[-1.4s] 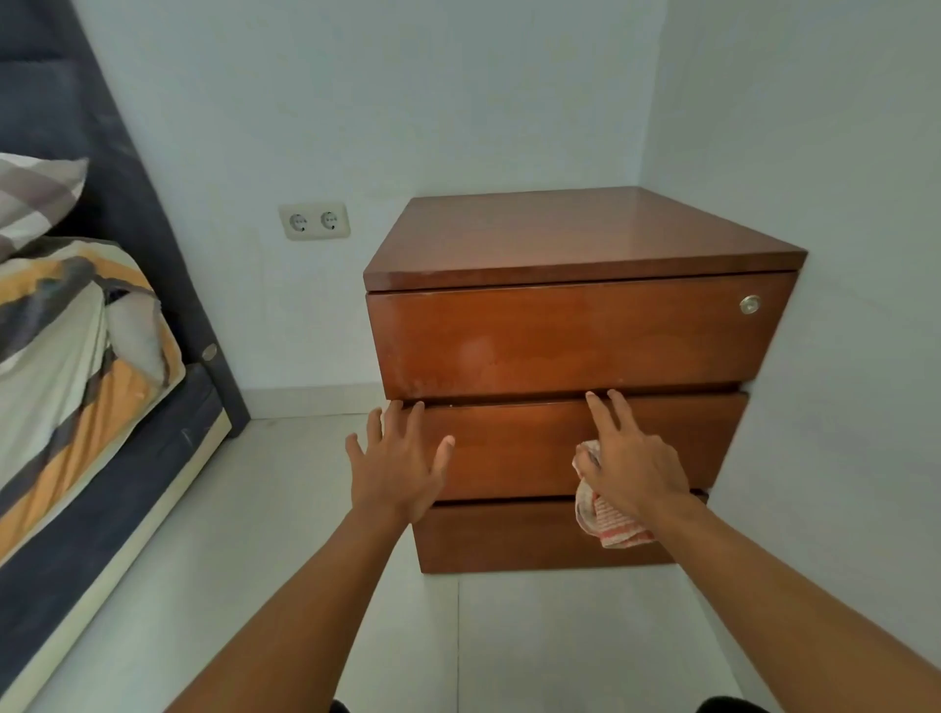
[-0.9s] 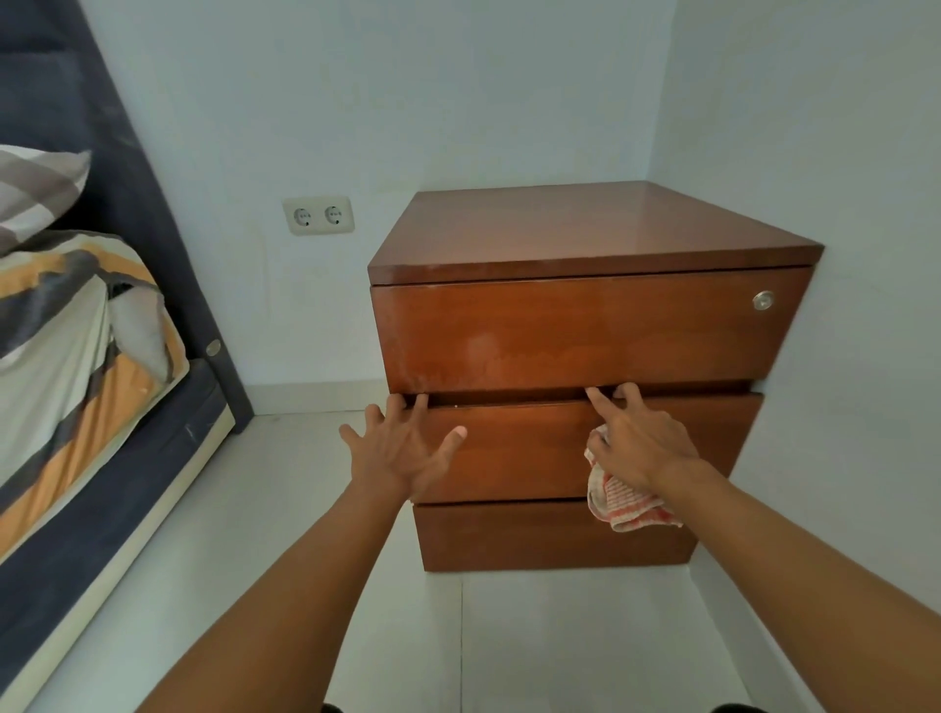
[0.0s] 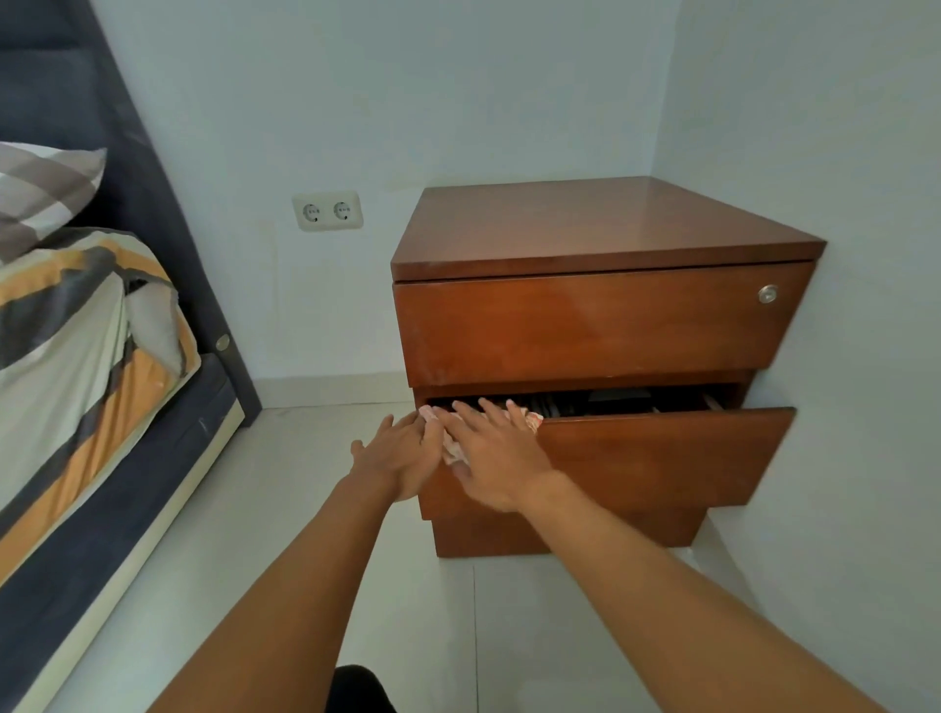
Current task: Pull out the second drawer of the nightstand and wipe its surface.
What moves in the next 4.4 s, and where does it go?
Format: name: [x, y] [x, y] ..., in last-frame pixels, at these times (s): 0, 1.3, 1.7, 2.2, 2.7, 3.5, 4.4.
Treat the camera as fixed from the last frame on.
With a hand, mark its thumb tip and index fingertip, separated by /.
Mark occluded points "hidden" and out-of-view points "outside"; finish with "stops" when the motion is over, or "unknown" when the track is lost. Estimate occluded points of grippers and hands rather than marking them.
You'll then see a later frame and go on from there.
red and white checked cloth: [468, 432] [740, 400] [727, 407] [594, 407] [725, 397] [729, 418] [636, 461]
brown wooden drawer: [595, 463] [596, 455] [588, 452] [587, 449] [581, 444] stops
left hand: [432, 414]/[433, 412] [466, 430]/[454, 399] [470, 426]/[457, 398] [469, 421]/[452, 392] [473, 420]/[455, 390] [477, 426]/[456, 389] [483, 429]/[456, 388]
right hand: [455, 452]/[437, 401] [753, 405]/[749, 384] [739, 420]/[721, 401] [577, 439]/[570, 397] [733, 408]/[732, 384] [682, 432]/[728, 409] [615, 503]/[617, 463]

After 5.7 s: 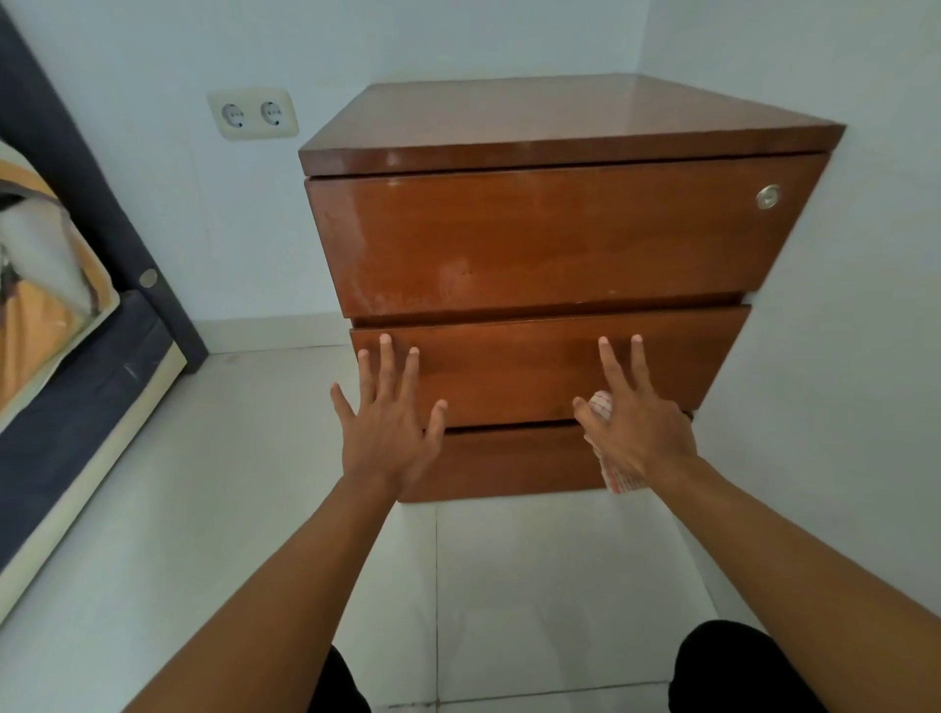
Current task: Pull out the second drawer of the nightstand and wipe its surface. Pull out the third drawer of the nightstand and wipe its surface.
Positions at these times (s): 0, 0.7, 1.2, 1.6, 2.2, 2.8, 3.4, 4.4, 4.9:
red and white checked cloth: [609, 441] [581, 501] [577, 496] [581, 496] [413, 434] [484, 457] [655, 441] [649, 438] [502, 459]
brown wooden drawer: [526, 460] [527, 461] [532, 470] [537, 478] stops
left hand: [445, 398]/[410, 347] [429, 460]/[405, 436] [433, 453]/[409, 437] [435, 456]/[409, 436] [385, 463]/[394, 453] [435, 456]/[424, 455] [429, 459]/[419, 444] stops
right hand: [574, 396]/[610, 338] [541, 457]/[560, 418] [546, 456]/[556, 419] [544, 453]/[553, 416] [442, 458]/[412, 414] [506, 471]/[490, 448] [681, 448]/[663, 427] [648, 465]/[661, 433] [487, 495]/[476, 443]

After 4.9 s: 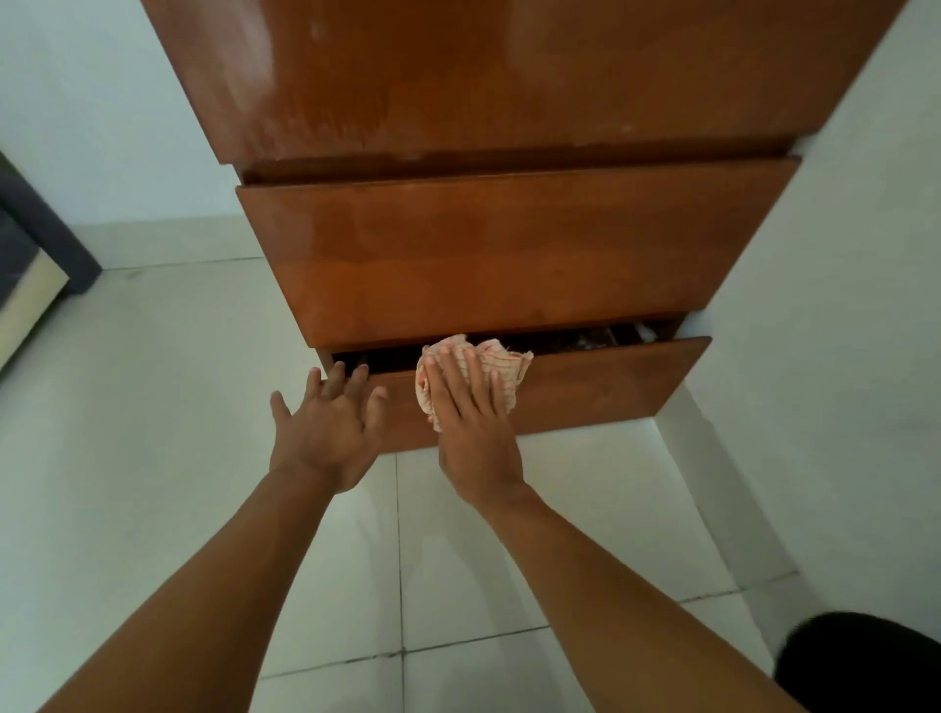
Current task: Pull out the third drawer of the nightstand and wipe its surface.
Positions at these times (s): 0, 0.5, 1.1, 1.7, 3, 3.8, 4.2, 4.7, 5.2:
red and white checked cloth: [470, 376] [527, 368] [558, 368] [591, 354] [661, 370] [544, 462] [528, 499] [521, 470] [531, 474]
brown wooden drawer: [518, 395] [508, 409] [501, 413] [508, 409] [509, 412] [507, 413] [508, 409] [505, 383] [534, 355]
left hand: [380, 385]/[362, 361] [397, 419]/[363, 367] [401, 420]/[362, 366] [400, 418]/[362, 368] [412, 422]/[364, 369] [424, 456]/[395, 397] [427, 448]/[391, 390] [428, 417]/[391, 363] [516, 534]/[480, 419]
right hand: [453, 420]/[437, 357] [487, 393]/[495, 347] [552, 385]/[530, 352] [570, 376]/[567, 332] [650, 408]/[679, 360] [524, 423]/[554, 374] [497, 443]/[524, 380] [497, 413]/[525, 357] [526, 370]/[561, 316]

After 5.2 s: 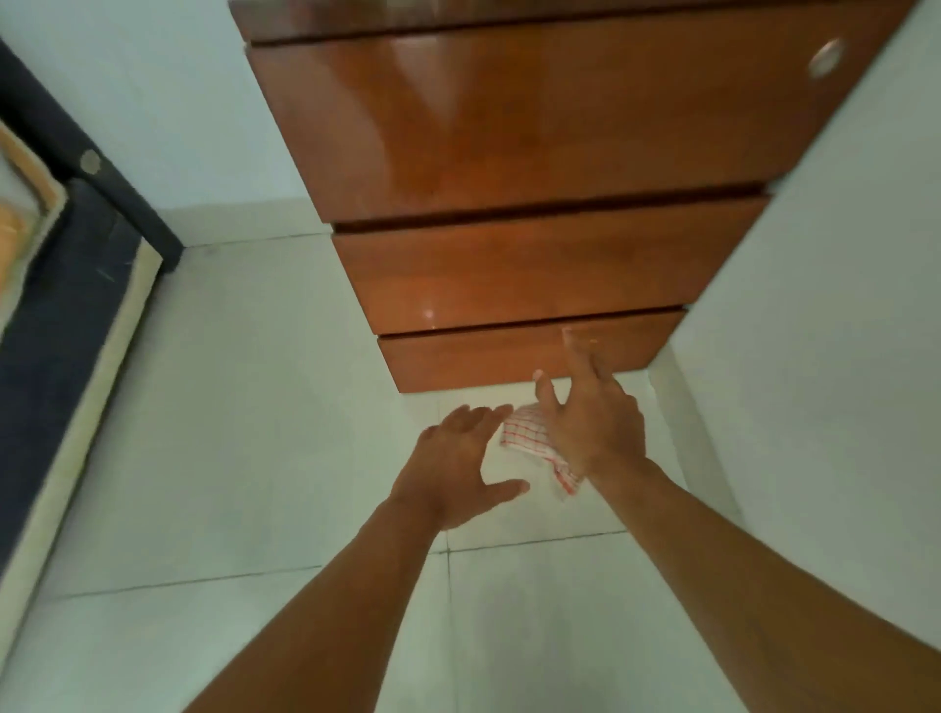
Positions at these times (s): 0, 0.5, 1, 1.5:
red and white checked cloth: [540, 441] hidden hidden outside

